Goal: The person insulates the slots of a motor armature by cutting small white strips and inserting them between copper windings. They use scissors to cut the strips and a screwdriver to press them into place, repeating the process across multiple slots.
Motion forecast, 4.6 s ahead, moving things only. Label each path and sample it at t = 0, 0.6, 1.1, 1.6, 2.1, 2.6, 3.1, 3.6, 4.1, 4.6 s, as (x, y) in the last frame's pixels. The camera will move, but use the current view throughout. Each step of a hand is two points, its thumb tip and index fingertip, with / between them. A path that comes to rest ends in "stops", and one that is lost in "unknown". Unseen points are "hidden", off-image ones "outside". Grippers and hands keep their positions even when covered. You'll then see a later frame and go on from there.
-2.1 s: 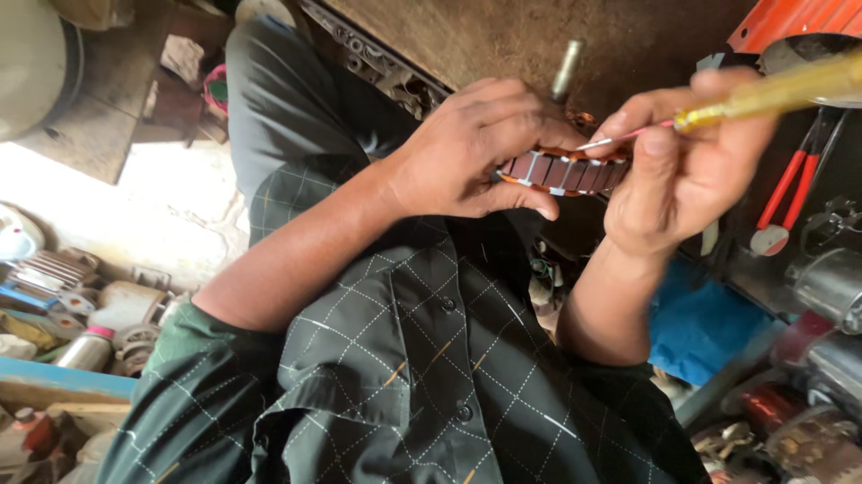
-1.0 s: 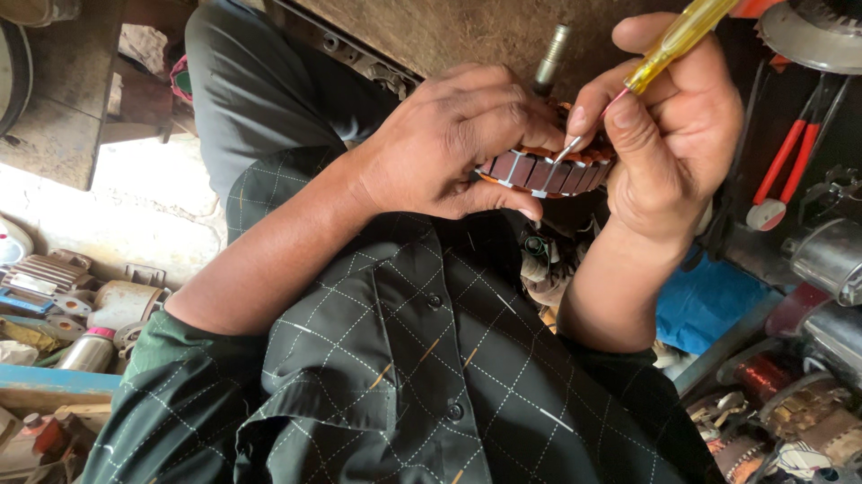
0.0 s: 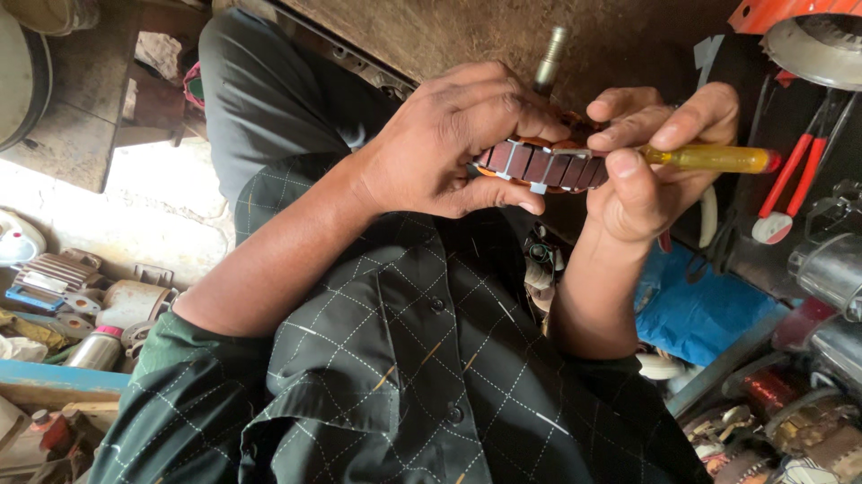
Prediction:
motor armature with copper windings and shaft: (544, 164) (542, 173) (539, 182) (531, 180) (522, 182) (521, 199) (516, 197) (520, 195) (520, 198) (551, 182)
yellow-handled screwdriver: (673, 157) (665, 169) (671, 175) (668, 182) (657, 180) (660, 190) (648, 191) (654, 196) (650, 194) (692, 164)
left hand: (534, 221)/(551, 140) (535, 226)/(555, 143) (526, 234)/(547, 154) (525, 230)/(541, 147) (517, 235)/(535, 154) (516, 248)/(535, 171) (514, 247)/(533, 171) (516, 245)/(536, 170) (524, 240)/(534, 174) (526, 250)/(550, 158)
right hand: (627, 143)/(676, 124) (617, 151)/(668, 137) (626, 157)/(677, 137) (611, 164)/(662, 152) (599, 166)/(650, 155) (593, 181)/(643, 165) (587, 180)/(630, 169) (585, 183)/(632, 169) (588, 184)/(629, 169) (664, 158)/(696, 137)

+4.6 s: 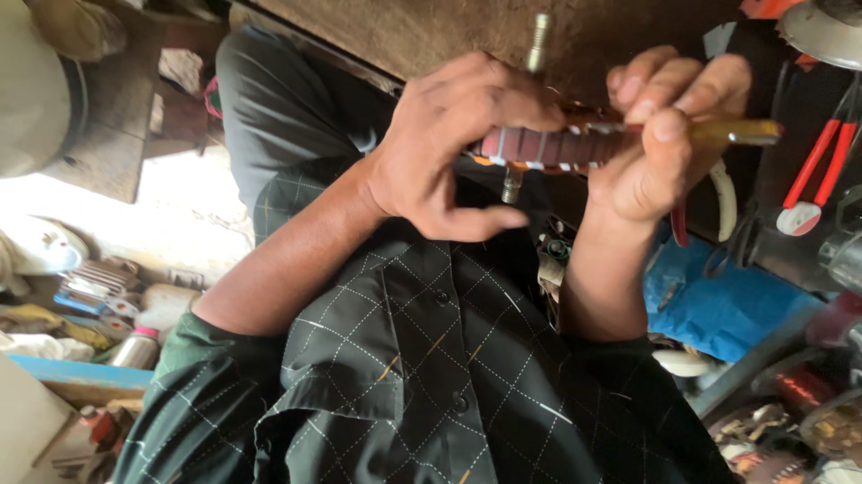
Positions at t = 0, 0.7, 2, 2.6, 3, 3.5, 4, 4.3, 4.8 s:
motor armature with copper windings and shaft: (541, 145) (644, 181) (651, 232) (644, 220) (645, 217) (642, 213) (615, 207) (623, 202) (604, 201)
yellow-handled screwdriver: (694, 133) (770, 167) (710, 193) stops
tapered white insulation strip: hidden hidden hidden outside outside (829, 315) (637, 206) (659, 219) (665, 216)
left hand: (520, 217)/(539, 121) (604, 223)/(606, 125) (645, 269)/(630, 204) (639, 256)/(623, 193) (640, 253)/(622, 191) (625, 233)/(631, 194) (621, 226)/(632, 183) (614, 225)/(640, 175) (589, 220)/(609, 180)
right hand: (658, 119)/(692, 98) (766, 191)/(788, 206) outside outside outside (831, 332)/outside (651, 203)/(664, 206) (669, 223)/(686, 226) (662, 216)/(677, 225)

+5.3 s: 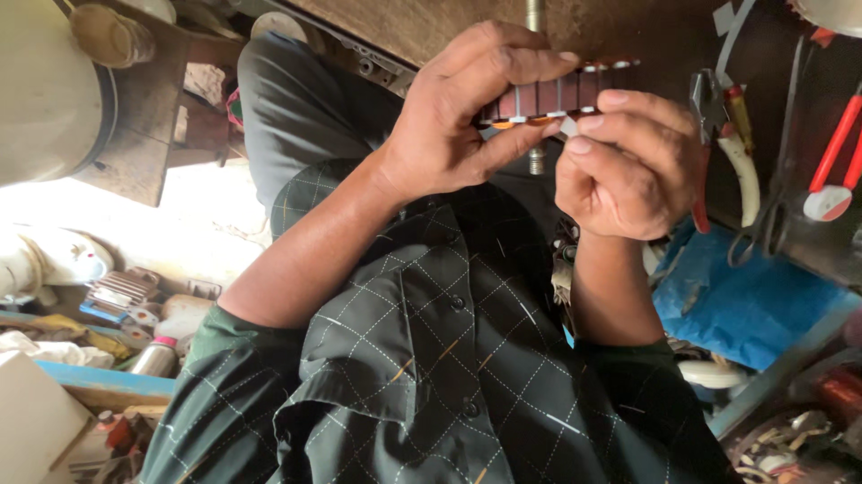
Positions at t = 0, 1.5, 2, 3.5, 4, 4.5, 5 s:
motor armature with copper windings and shaft: (552, 97) (490, 94) (481, 88) (518, 108) (535, 104) (528, 91) (558, 101)
tapered white insulation strip: (570, 126) (533, 115) (526, 108) (555, 121) (571, 112) (540, 110) (594, 138)
left hand: (552, 131)/(553, 66) (495, 136)/(499, 66) (487, 129)/(492, 55) (519, 140)/(521, 57) (544, 140)/(541, 61) (536, 133)/(529, 52) (552, 138)/(559, 62)
right hand: (573, 128)/(577, 140) (534, 112)/(557, 117) (530, 96)/(545, 107) (565, 115)/(572, 118) (574, 113)/(578, 114) (564, 96)/(552, 102) (593, 126)/(601, 131)

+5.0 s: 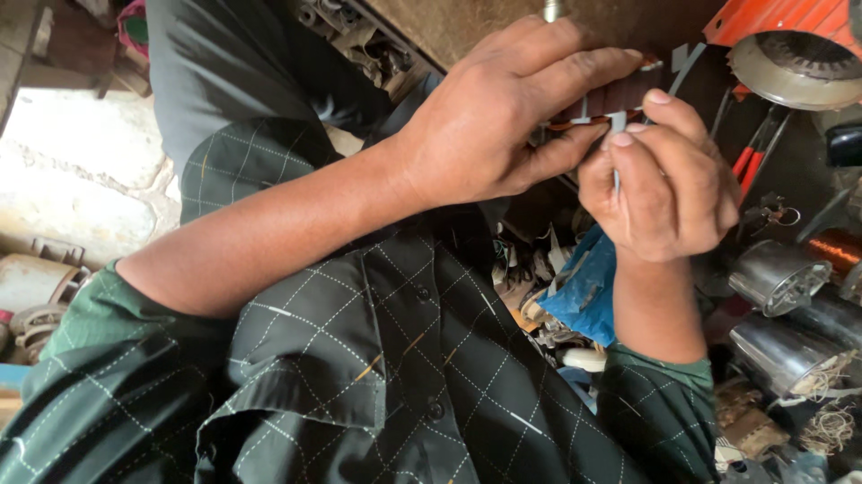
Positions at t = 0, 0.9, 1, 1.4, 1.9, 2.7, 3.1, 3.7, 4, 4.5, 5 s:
motor armature with copper windings and shaft: (603, 97) (607, 103) (607, 109) (612, 101) (616, 104) (613, 114) (617, 113) (610, 114) (609, 111) (597, 139) (576, 116)
large dark metal scissors: hidden hidden hidden hidden hidden hidden hidden hidden hidden (697, 217) (688, 249)
tapered white insulation strip: (617, 141) (626, 152) (621, 160) (625, 149) (631, 151) (625, 160) (632, 159) (627, 160) (627, 163) (582, 180) (557, 150)
left hand: (581, 135)/(622, 55) (585, 144)/(628, 64) (590, 144)/(630, 65) (597, 147)/(632, 60) (598, 147)/(644, 60) (586, 151)/(629, 80) (592, 151)/(635, 77) (590, 148)/(630, 81) (580, 150)/(625, 82) (567, 168)/(573, 119) (564, 190)/(531, 168)
right hand: (617, 129)/(627, 135) (626, 122)/(634, 121) (622, 132)/(633, 131) (621, 129)/(636, 138) (629, 128)/(643, 133) (623, 144)/(640, 144) (625, 138)/(640, 144) (621, 137)/(639, 141) (618, 131)/(637, 136) (737, 236)/(746, 237) (662, 271)/(667, 274)

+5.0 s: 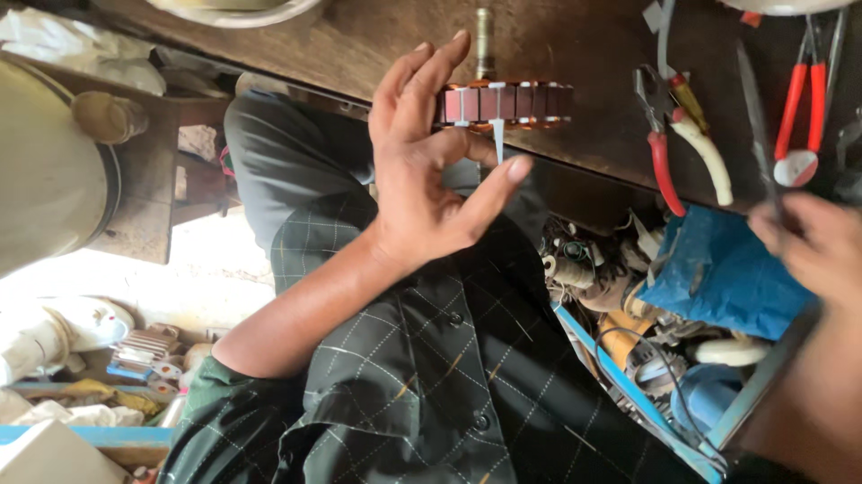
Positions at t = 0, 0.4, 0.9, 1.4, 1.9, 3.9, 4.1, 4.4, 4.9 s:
motor armature with copper windings and shaft: (501, 104) (489, 89) (520, 77) (524, 87) (531, 90) (481, 85) (508, 98) (518, 99) (517, 96)
large dark metal scissors: (770, 181) (737, 196) (703, 118) (681, 110) (673, 118) hidden hidden (733, 112) (772, 147)
tapered white insulation strip: (498, 138) (491, 128) (529, 116) (540, 129) (551, 131) hidden hidden hidden hidden
left hand: (514, 172)/(484, 162) (482, 139)/(474, 146) (533, 141)/(494, 44) (533, 138)/(511, 50) (523, 134)/(512, 56) (514, 116)/(512, 55) (507, 124)/(511, 71) (514, 124)/(519, 71) (534, 136)/(508, 70)
right hand: (745, 216)/(755, 218) (727, 240)/(782, 219) (701, 154)/(784, 139) (681, 146)/(757, 132) (678, 151)/(743, 141) unknown

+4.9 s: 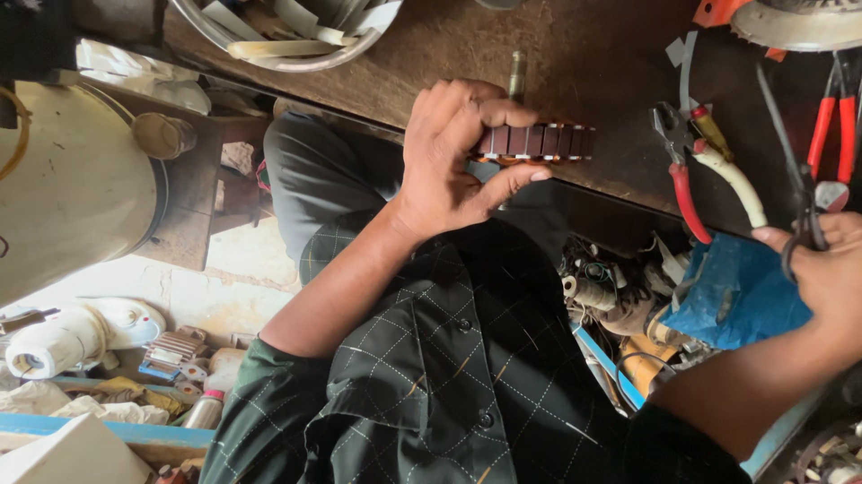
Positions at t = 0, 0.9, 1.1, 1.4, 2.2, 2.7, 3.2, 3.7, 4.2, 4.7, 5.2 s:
motor armature with copper windings and shaft: (532, 141) (563, 146) (553, 149) (546, 147) (536, 139) (543, 149) (552, 145) (552, 146) (564, 130) (570, 118) (564, 103)
yellow-handled screwdriver: (714, 137) (714, 137) (714, 137) (717, 130) (706, 89) (753, 105) (800, 91) stops
large dark metal scissors: (800, 186) (818, 168) stops
long white insulation strip: (686, 70) (686, 70) (686, 70) (686, 70) (686, 70) (686, 70) (686, 70) (711, 70) (736, 139) (588, 135) (579, 121)
left hand: (548, 179)/(524, 118) (549, 169)/(548, 125) (546, 173)/(543, 126) (556, 188)/(538, 115) (560, 173)/(535, 118) (546, 178)/(520, 122) (507, 189)/(510, 121) (544, 173)/(530, 121) (571, 158)/(546, 114) (563, 168)/(561, 100) (567, 122)/(551, 100)
right hand: (754, 220)/(783, 231) (777, 196)/(810, 181) (731, 155)/(743, 141) (731, 152)/(741, 124) (661, 112)/(689, 71) (721, 133)/(733, 113) (740, 136)/(750, 116) (708, 93)/(738, 53) (734, 143)/(764, 137) (584, 159)/(595, 166) (590, 150)/(590, 162)

